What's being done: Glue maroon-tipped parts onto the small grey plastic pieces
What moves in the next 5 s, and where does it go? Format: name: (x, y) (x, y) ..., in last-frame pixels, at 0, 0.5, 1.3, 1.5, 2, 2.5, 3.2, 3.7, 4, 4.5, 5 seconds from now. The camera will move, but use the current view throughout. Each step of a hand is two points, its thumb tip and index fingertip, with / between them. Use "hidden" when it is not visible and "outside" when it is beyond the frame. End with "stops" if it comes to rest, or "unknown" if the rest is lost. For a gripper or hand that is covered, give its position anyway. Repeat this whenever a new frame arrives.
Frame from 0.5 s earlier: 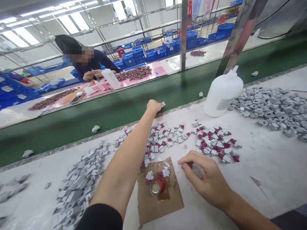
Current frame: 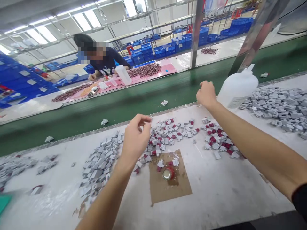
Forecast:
small grey plastic piece: hidden hidden (118, 176) (119, 178) (149, 194) (146, 193) (164, 181) (169, 185) (169, 181) (166, 105) (148, 115)
maroon-tipped grey part: hidden hidden (194, 188) (195, 182) (176, 188) (165, 188) (166, 189) (169, 193) (173, 186) (169, 105) (174, 100)
maroon-tipped grey part: hidden hidden hidden hidden hidden hidden (207, 98) (207, 98) (207, 98) (207, 98) (193, 108)
left hand: (147, 125)/(151, 122) (132, 180)/(132, 172) (114, 183)/(115, 176) (117, 182)/(120, 178) (142, 198)/(148, 193) (144, 199)/(147, 193) (169, 182)/(169, 177) (173, 187)/(174, 181) (173, 184)/(176, 180) (168, 108)/(168, 108) (176, 99)/(171, 97)

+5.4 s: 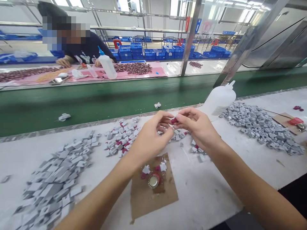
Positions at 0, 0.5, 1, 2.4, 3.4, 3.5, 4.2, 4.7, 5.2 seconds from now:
small grey plastic piece: hidden hidden (84, 188) (159, 193) (149, 122) (154, 110) (135, 118) (100, 132) (100, 132)
maroon-tipped grey part: (175, 120) (170, 213) (180, 192) (167, 203) (152, 122) (158, 110) (137, 118) (103, 131) (103, 131)
maroon-tipped grey part: hidden hidden hidden (196, 110) (196, 110) (192, 110) (178, 110) (172, 201) (181, 190)
left hand: (173, 126)/(176, 120) (170, 212)/(175, 210) (66, 206)/(76, 193) (163, 201)/(159, 196) (154, 126)/(153, 125) (156, 112)/(155, 111) (165, 109)/(169, 107) (161, 193)/(165, 188) (74, 222)/(75, 216)
right hand: (172, 115)/(176, 117) (181, 217)/(168, 220) (186, 193)/(182, 188) (171, 198)/(167, 191) (177, 114)/(175, 107) (178, 100)/(179, 97) (172, 108)/(175, 105) (176, 195)/(173, 186) (184, 195)/(182, 186)

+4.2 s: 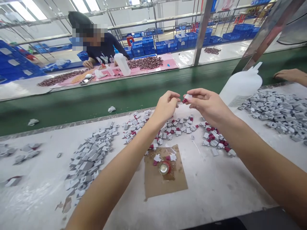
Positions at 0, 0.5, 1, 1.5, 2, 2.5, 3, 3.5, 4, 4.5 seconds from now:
small grey plastic piece: (127, 110) (60, 124) stops
maroon-tipped grey part: (131, 109) (64, 125) stops
small grey plastic piece: hidden hidden (94, 194) (122, 200) (129, 202) (133, 204) outside (152, 211) (156, 107) hidden
maroon-tipped grey part: (187, 99) (177, 188) (187, 180) (170, 185) (163, 183) (163, 193) (163, 199) (165, 200) (160, 107) (165, 98)
maroon-tipped grey part: hidden hidden hidden (197, 120) (197, 120) (197, 120) (197, 120) (197, 120) (197, 120) (173, 97)
left hand: (175, 100)/(179, 98) (170, 177)/(173, 173) (103, 189)/(104, 185) (129, 192)/(129, 187) (135, 194)/(136, 186) (138, 197)/(139, 197) (168, 184)/(168, 176) (174, 180)/(176, 175) (158, 109)/(159, 107) (165, 101)/(164, 99)
right hand: (182, 98)/(185, 95) (183, 180)/(181, 172) (192, 182)/(191, 174) (176, 182)/(175, 175) (173, 174)/(167, 173) (172, 181)/(171, 175) (175, 184)/(173, 173) (175, 181)/(171, 176) (183, 101)/(180, 95) (177, 98)/(178, 98)

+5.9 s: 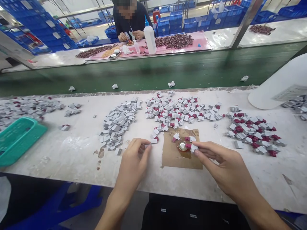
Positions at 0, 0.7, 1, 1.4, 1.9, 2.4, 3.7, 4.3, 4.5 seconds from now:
small grey plastic piece: (147, 146) (152, 153) (183, 149) (191, 149) (189, 93) hidden (165, 88) stops
maroon-tipped grey part: (191, 147) (192, 145) (196, 149) (197, 151) (189, 95) hidden (168, 87) stops
small grey plastic piece: hidden hidden hidden hidden hidden hidden (107, 158) (129, 153) (147, 152)
maroon-tipped grey part: (245, 79) (245, 79) (245, 79) (245, 79) (245, 79) (214, 76) (216, 157) (189, 149) (187, 149)
left hand: (149, 145)/(150, 146) (156, 154)/(156, 151) (189, 150)/(187, 146) (193, 151)/(195, 149) (186, 99)/(186, 97) unknown
right hand: (196, 150)/(190, 145) (195, 147)/(190, 141) (198, 148)/(194, 140) (198, 152)/(192, 144) (210, 89)/(204, 86) (208, 79)/(207, 76) (222, 164)/(219, 157) (192, 149)/(187, 146) (190, 150)/(184, 147)

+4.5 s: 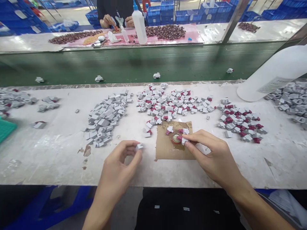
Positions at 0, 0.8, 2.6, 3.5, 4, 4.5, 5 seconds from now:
small grey plastic piece: (140, 146) (184, 135) (161, 69) stops
maroon-tipped grey part: (182, 139) (195, 136) (164, 68) stops
small grey plastic piece: hidden hidden hidden (142, 142) (140, 137) (179, 129) (184, 136)
maroon-tipped grey part: (230, 71) (230, 71) hidden (182, 135) (191, 128) (193, 119) (214, 114)
left hand: (141, 148)/(138, 146) (187, 139)/(187, 135) (116, 114)/(128, 109) (141, 144)/(140, 146) (144, 138)/(141, 137) (183, 130)/(184, 128) (186, 138)/(189, 134)
right hand: (185, 142)/(178, 139) (192, 140)/(188, 133) unknown

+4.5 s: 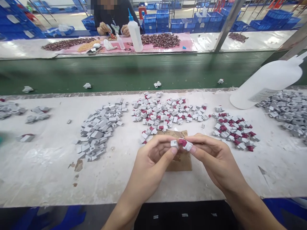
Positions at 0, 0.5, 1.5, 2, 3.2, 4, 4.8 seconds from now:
small grey plastic piece: (174, 144) (179, 150) hidden hidden hidden hidden hidden
maroon-tipped grey part: (186, 144) (201, 144) (195, 116) hidden hidden hidden hidden
small grey plastic piece: hidden hidden hidden hidden (121, 153) (139, 164) (177, 158)
maroon-tipped grey part: (221, 81) (221, 81) (199, 78) (205, 146) (200, 151) (175, 159) (186, 169)
left hand: (179, 145)/(180, 142) (181, 152)/(185, 148) (188, 119)/(191, 118) (115, 142)/(114, 135) (121, 154)/(118, 151) (141, 165)/(142, 162) (182, 160)/(184, 157)
right hand: (188, 146)/(184, 139) (189, 151)/(182, 146) (190, 81)/(193, 77) (208, 149)/(205, 145) (204, 153)/(201, 149) (182, 155)/(175, 152) (186, 161)/(181, 153)

